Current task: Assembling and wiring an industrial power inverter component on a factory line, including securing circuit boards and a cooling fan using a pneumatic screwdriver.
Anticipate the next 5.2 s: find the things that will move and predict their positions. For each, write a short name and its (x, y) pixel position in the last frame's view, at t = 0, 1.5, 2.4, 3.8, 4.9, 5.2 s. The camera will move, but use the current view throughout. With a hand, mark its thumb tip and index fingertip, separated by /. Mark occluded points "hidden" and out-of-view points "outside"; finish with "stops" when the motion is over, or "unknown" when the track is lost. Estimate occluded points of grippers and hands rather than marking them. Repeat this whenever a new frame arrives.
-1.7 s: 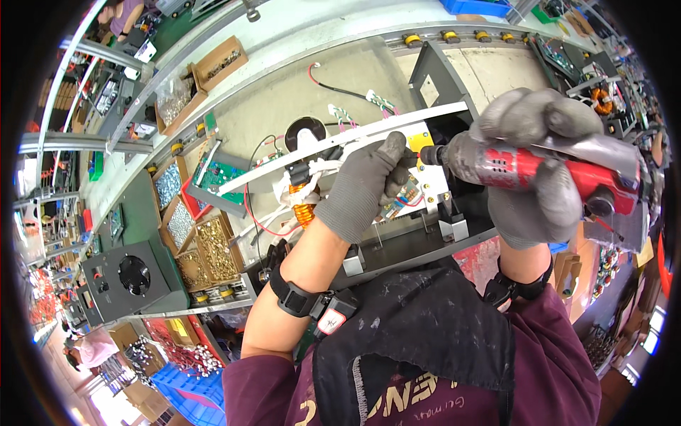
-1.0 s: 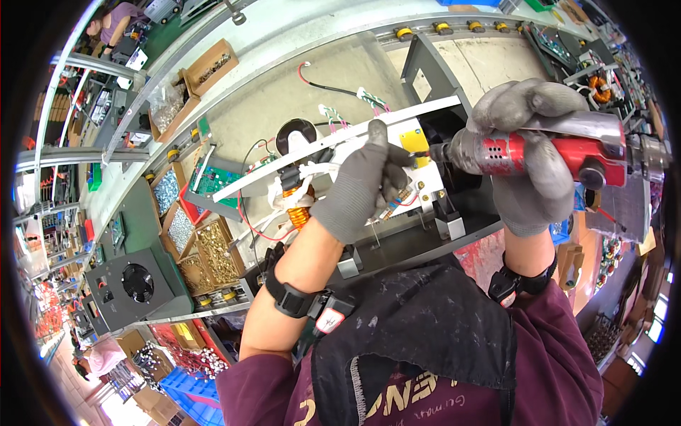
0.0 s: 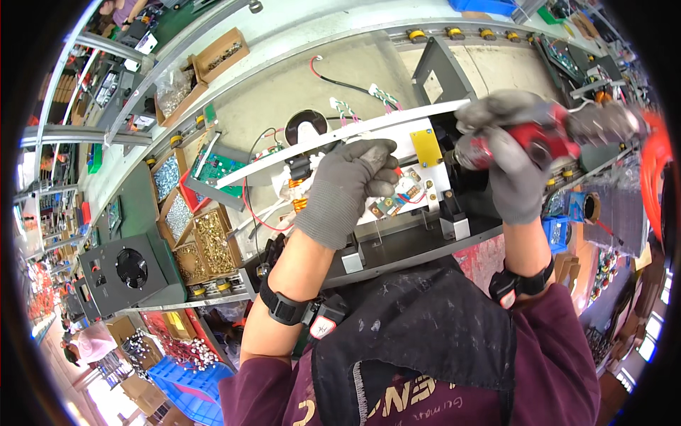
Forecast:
red pneumatic screwdriver: (527, 138) (469, 90) (481, 87) (508, 118) (525, 142) (518, 144)
inverter chassis with copper coil and wiring: (392, 197) (392, 197) (387, 193) (404, 185) (406, 176) (405, 177)
orange coiled air hose: (655, 181) (643, 113) hidden hidden (664, 184) (657, 192)
left hand: (380, 134)/(391, 155) (395, 140)/(406, 188) (319, 127)/(311, 126) (335, 113)/(323, 120) (341, 120)/(332, 116) (342, 121)/(332, 117)
right hand: (495, 140)/(500, 104) (429, 86)/(436, 62) (465, 83)/(471, 48) (496, 104)/(502, 72) (508, 122)/(512, 92) (497, 130)/(505, 98)

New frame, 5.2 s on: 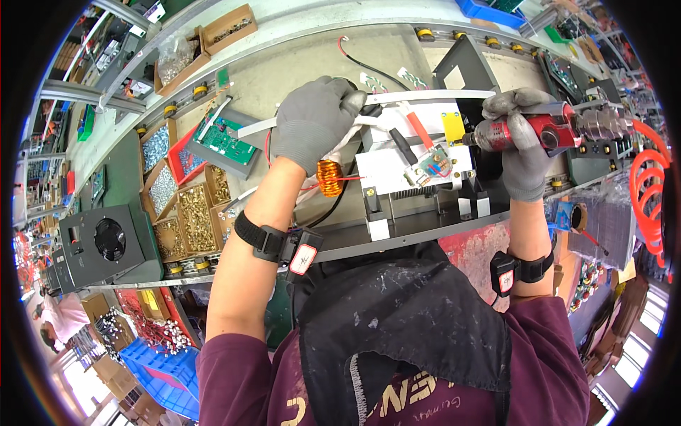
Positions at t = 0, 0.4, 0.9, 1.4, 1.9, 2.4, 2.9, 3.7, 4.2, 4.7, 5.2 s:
red pneumatic screwdriver: (534, 131) (531, 145) (586, 190) (490, 271) (411, 290) (467, 280) stops
inverter chassis with copper coil and wiring: (404, 167) (404, 167) (396, 163) (410, 156) (417, 145) (455, 134) (468, 130) hidden hidden (534, 128) (534, 128)
grey chassis with cooling fan panel: (103, 245) (103, 245) (103, 245) (103, 245) (103, 245) hidden hidden (93, 238) (104, 227) (117, 218) (172, 196)
green work pallet: (122, 181) (122, 181) (122, 181) (122, 181) (122, 181) (122, 181) (122, 181) (130, 190) (136, 183) (150, 168) (186, 144)
grey panel with green circuit board: (227, 143) (228, 139) (227, 138) (230, 134) (241, 126) (278, 108) (301, 98) (405, 84) stops
grey panel with green circuit board: (99, 182) (99, 182) (99, 182) (99, 182) hidden hidden hidden (93, 193) (100, 183) (112, 165) (133, 148)
orange coiled air hose: (649, 192) (646, 197) (603, 267) (569, 303) (575, 248) stops
left hand: (360, 97)/(348, 93) (359, 95)/(347, 93) (320, 244)/(312, 209) (315, 253)/(311, 228) (316, 229)/(324, 209) (396, 111)/(399, 84) (428, 109)/(424, 99) (90, 244)/(85, 255) (126, 233)/(124, 231) (145, 237)/(139, 235) (175, 233)/(173, 230)
right hand: (513, 120)/(521, 94) (506, 126)/(511, 104) (613, 204)/(612, 159) (477, 266)/(484, 266) (388, 301)/(407, 302) (341, 335)/(353, 339) (356, 327)/(367, 327) (312, 239)/(311, 228) (284, 249)/(283, 240) (277, 249)/(280, 236) (548, 285)/(549, 280)

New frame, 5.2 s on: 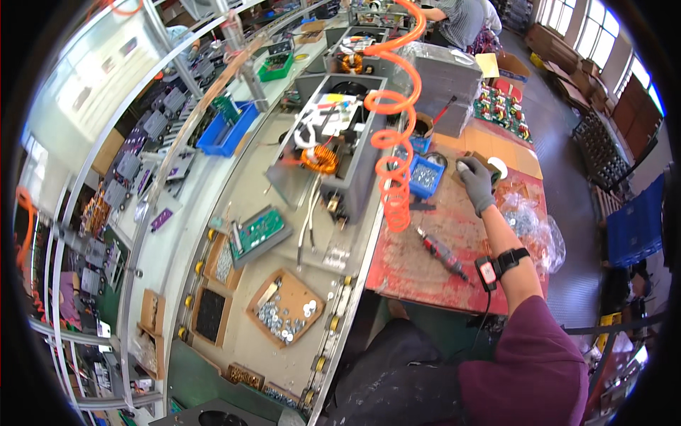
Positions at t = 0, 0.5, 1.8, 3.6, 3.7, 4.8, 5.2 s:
grey chassis with cooling fan panel: (218, 417) (228, 373) (255, 362) stops
green work pallet: (208, 392) (225, 345) (241, 327) stops
grey panel with green circuit board: (177, 416) (177, 378) (185, 355) stops
red-handled brush: (442, 112) hidden outside (510, 207) (506, 195) (436, 100) (436, 100)
left hand: outside (257, 385)/(251, 386) outside (328, 393)/(328, 386) (329, 389)/(329, 382) (364, 339)/(360, 336) (346, 375)/(341, 367)
right hand: (456, 165)/(453, 162) (432, 123)/(434, 107) (226, 423)/(226, 419) (497, 197)/(489, 181) (497, 181)/(491, 166) (473, 170)/(469, 168) (364, 289)/(356, 282)

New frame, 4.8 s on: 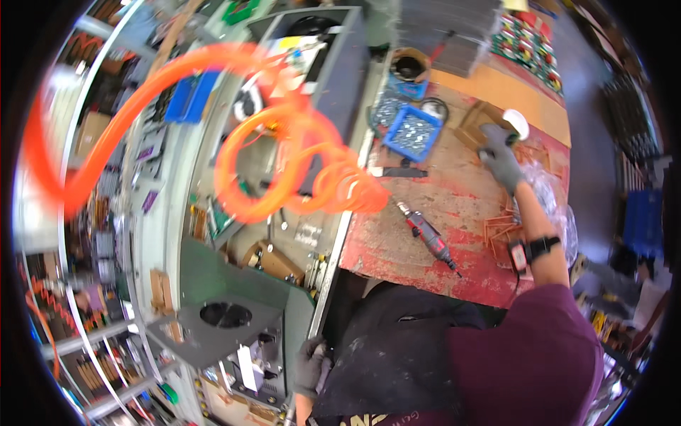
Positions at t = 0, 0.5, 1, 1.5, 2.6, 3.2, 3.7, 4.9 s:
copper strip with holes: hidden hidden hidden hidden (255, 419) (269, 409) (270, 413) (236, 380)
left hand: (323, 345)/(323, 337) (311, 368)/(309, 358) (259, 404)/(261, 402) (258, 412)/(260, 413) (250, 420)/(253, 415) (268, 416)/(274, 411) outside/(274, 424) (241, 383)/(237, 379)
right hand: (481, 154)/(478, 149) (332, 289)/(326, 277) (316, 261)/(319, 245) (347, 250)/(350, 233) (274, 252)/(272, 251) (272, 249)/(275, 248) (276, 256)/(271, 253) (310, 283)/(309, 275)

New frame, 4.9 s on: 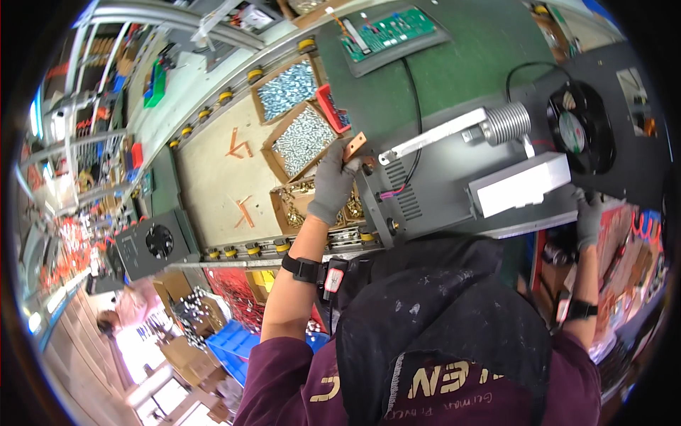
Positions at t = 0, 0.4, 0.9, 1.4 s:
copper strip with holes: (354, 146) (358, 140) (368, 140) (366, 138)
small metal bolt: hidden (438, 231) (380, 157) (379, 156)
left hand: (360, 158)/(353, 146) (366, 155)/(363, 142) (372, 157)/(368, 133) (368, 151)/(365, 134)
right hand: (578, 192)/(578, 185) (446, 233)/(436, 221) (380, 163)/(378, 152) (376, 159)/(373, 155)

